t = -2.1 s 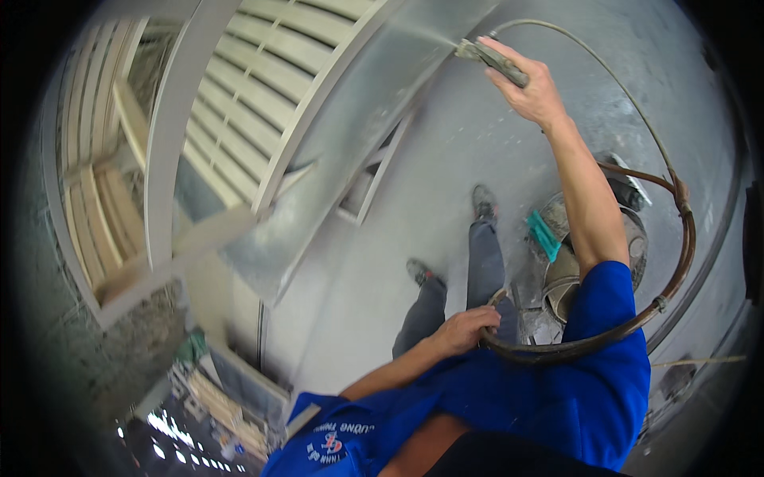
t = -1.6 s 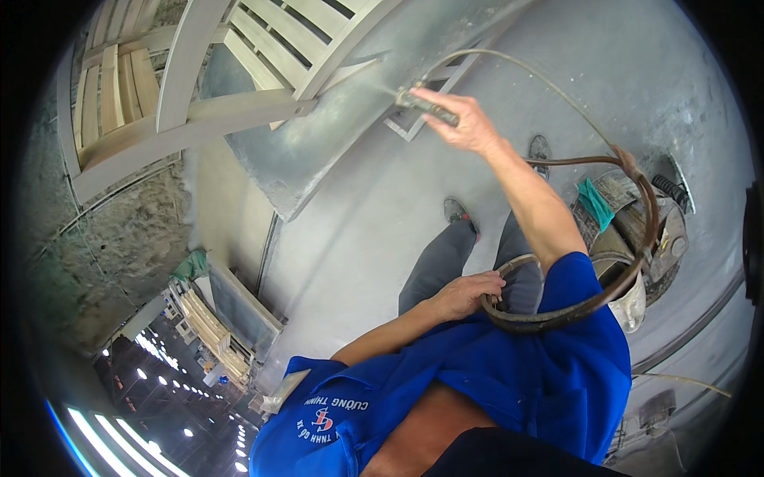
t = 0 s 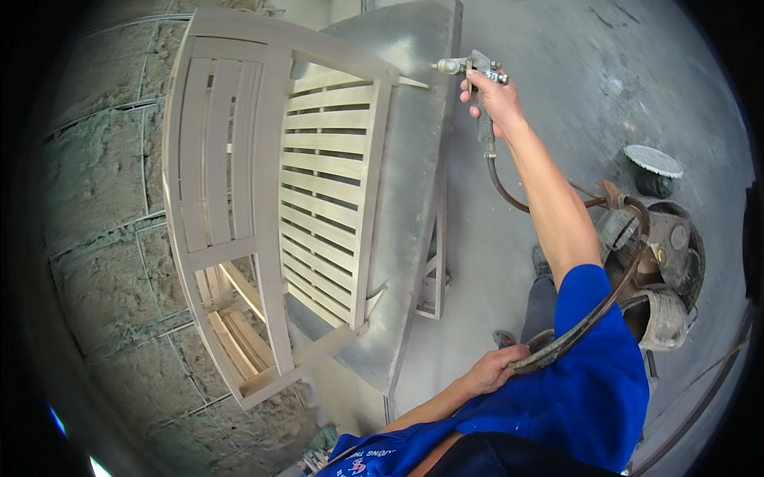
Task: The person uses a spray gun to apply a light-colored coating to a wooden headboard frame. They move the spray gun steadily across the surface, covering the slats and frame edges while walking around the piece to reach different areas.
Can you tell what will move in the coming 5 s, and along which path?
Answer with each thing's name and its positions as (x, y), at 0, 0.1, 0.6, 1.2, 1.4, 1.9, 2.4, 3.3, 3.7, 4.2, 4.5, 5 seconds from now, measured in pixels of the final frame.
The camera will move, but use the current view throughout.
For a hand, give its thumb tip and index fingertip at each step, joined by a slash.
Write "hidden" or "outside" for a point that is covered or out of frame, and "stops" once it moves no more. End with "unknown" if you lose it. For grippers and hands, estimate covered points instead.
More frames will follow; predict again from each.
metal spray gun: (477, 72) (459, 43) (462, 46) (477, 58) (449, 26) outside (426, 7) (213, 317) (165, 57) (268, 312) (281, 224) (304, 168)
looped brown spray hose: (623, 284) (617, 274) (617, 240) (623, 245) (632, 245) (660, 274) (660, 303) (651, 316) (620, 315) (650, 333) (641, 324) (645, 337)
left hand: (516, 363)/(531, 349) (520, 363)/(528, 349) (506, 359)/(527, 339) (510, 358)/(530, 339) (524, 353)/(534, 337) (523, 355)/(531, 347) (525, 354)/(530, 349) (520, 335)/(528, 325) (515, 338)/(520, 328) (522, 339)/(525, 330) (518, 339)/(522, 330) (516, 336)/(521, 326)
right hand: (469, 70)/(469, 69) (451, 43)/(445, 44) (448, 40)/(447, 46) (465, 57)/(470, 58) (439, 25)/(440, 26) outside (403, 11)/outside (224, 332)/(182, 300) (162, 95)/(143, 56) (284, 316)/(223, 303) (291, 242)/(235, 208) (309, 183)/(247, 151)

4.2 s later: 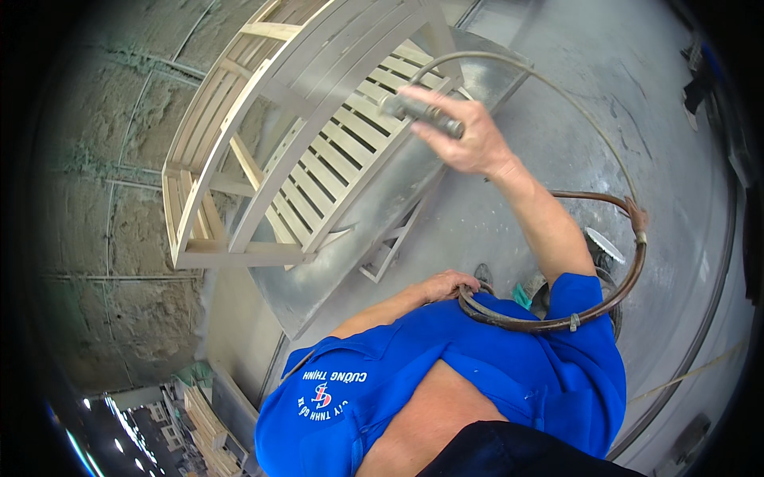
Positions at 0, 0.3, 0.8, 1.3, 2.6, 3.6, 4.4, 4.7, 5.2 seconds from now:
metal spray gun: (421, 112) (447, 88) (479, 78) (431, 145) (435, 162) (479, 139) (385, 183) (307, 252) (295, 278)
looped brown spray hose: (574, 322) (568, 313) (568, 327) (574, 303) (576, 297) (584, 318) (576, 322) (543, 316) (496, 323)
left hand: (472, 295)/(476, 290) (469, 293)/(474, 288) (467, 293)/(472, 287) (461, 296)/(466, 289) (458, 297)/(466, 292) (465, 296)/(470, 290) (445, 302)/(453, 298) (428, 318)/(434, 311) (414, 338)/(418, 333)
right hand: (419, 124)/(402, 88) (440, 99)/(432, 64) (470, 85)/(467, 53) (427, 154)/(414, 124) (434, 172)/(422, 145) (470, 147)/(472, 121) (382, 191)/(372, 163) (310, 259)/(290, 239) (297, 287)/(282, 267)

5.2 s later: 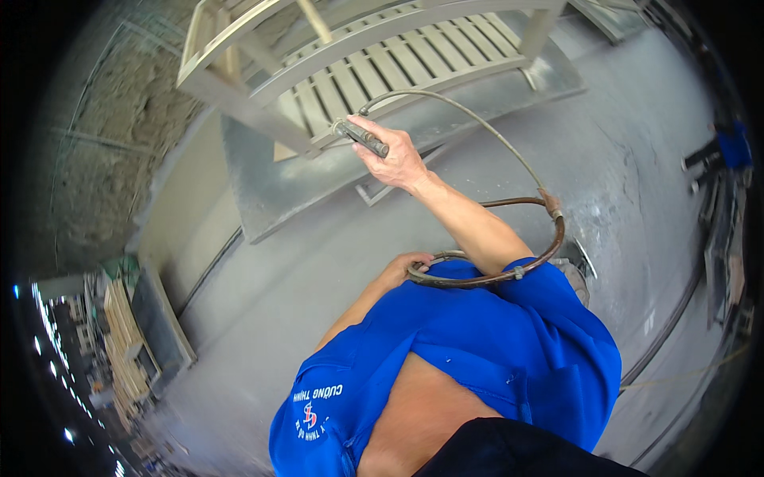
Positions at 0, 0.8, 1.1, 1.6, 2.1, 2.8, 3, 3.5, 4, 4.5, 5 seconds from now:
metal spray gun: (361, 136) (480, 117) (465, 122) (348, 83) (365, 31) (479, 62) (386, 73) (366, 47) (364, 33) (367, 32) (384, 82)
looped brown spray hose: (518, 273) (554, 293) (548, 290) (516, 267) (477, 268) (537, 271) (510, 261) (509, 222) (510, 204) (507, 202) (519, 197)
left hand: (427, 266)/(432, 262) (454, 255)/(457, 250) (447, 256)/(451, 251) (442, 258)/(444, 254) (437, 262)/(440, 256) (453, 251)/(454, 245) (437, 258)/(439, 251) (429, 234)/(431, 232) (447, 221)/(444, 217) (446, 217)/(443, 215) (441, 224)/(442, 220)
right hand: (358, 148)/(351, 117) (471, 125)/(476, 94) (453, 136)/(458, 100) (338, 92)/(327, 47) (350, 47)/(352, 4) (469, 59)/(463, 56) (378, 71)/(372, 74) (357, 40)/(350, 45) (356, 29)/(350, 36) (359, 26)/(352, 33) (376, 79)/(373, 83)

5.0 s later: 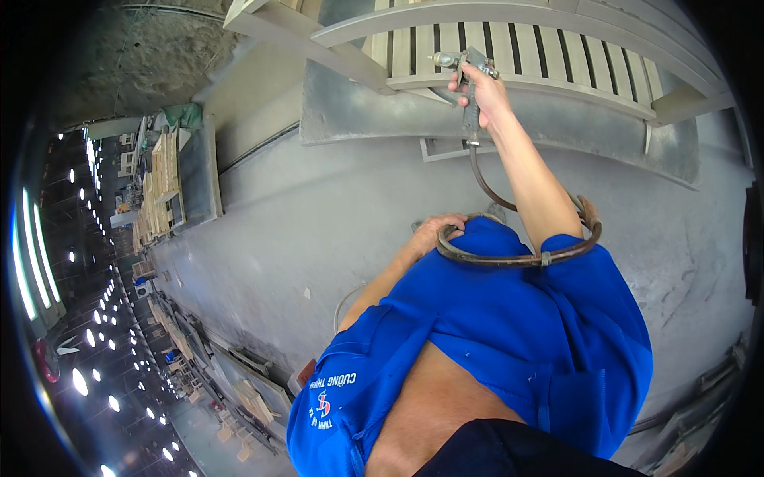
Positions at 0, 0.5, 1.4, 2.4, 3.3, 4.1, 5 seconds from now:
metal spray gun: (470, 69) (480, 101) (385, 144) (352, 160) (415, 153) (469, 175) (595, 194)
looped brown spray hose: (546, 259) (551, 237) (412, 301) (308, 257) (364, 266) (417, 287) (514, 329)
left hand: (461, 234)/(463, 231) (450, 235)/(451, 231) (341, 247)/(339, 244) (274, 205)/(274, 203) (310, 214)/(309, 211) (366, 221)/(367, 217) (424, 244)/(431, 240)
right hand: (462, 62)/(459, 64) (471, 96)/(472, 96) (384, 148)/(388, 132) (352, 159)/(358, 159) (408, 151)/(424, 143) (462, 175)/(478, 162) (588, 191)/(606, 181)

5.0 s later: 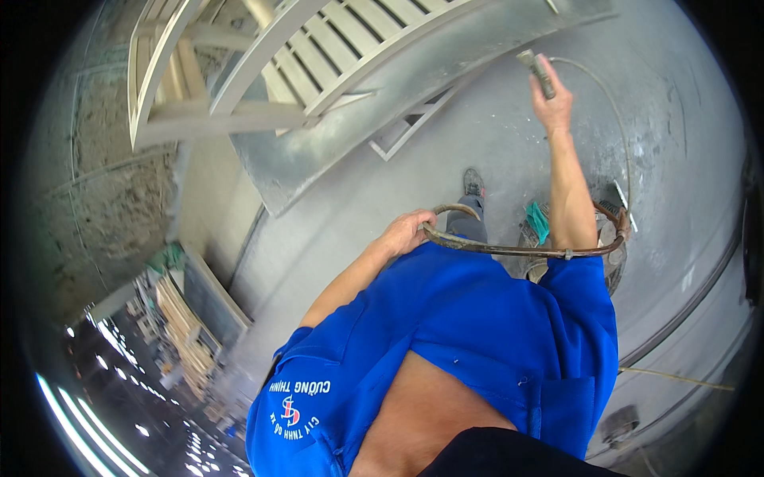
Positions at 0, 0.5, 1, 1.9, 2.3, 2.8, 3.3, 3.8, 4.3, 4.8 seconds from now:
metal spray gun: (538, 73) (359, 186) (284, 219) (238, 206) (209, 233) (219, 218) (210, 184) (220, 197) (213, 170) (234, 116)
looped brown spray hose: (561, 253) (485, 274) (410, 259) (307, 273) (253, 300) (249, 297) (225, 270) (225, 272) (217, 251) (234, 211)
left hand: (426, 233)/(430, 224) (386, 270)/(383, 261) (354, 289)/(346, 285) (267, 271)/(263, 261) (153, 335)/(130, 326) unknown
right hand: (530, 76)/(538, 54) (359, 192)/(346, 171) (285, 228)/(274, 210) (233, 211)/(234, 193) (209, 237)/(202, 223) (217, 222)/(215, 207) (210, 191)/(210, 176) (216, 199)/(221, 187) (207, 171)/(216, 157) (228, 114)/(236, 109)

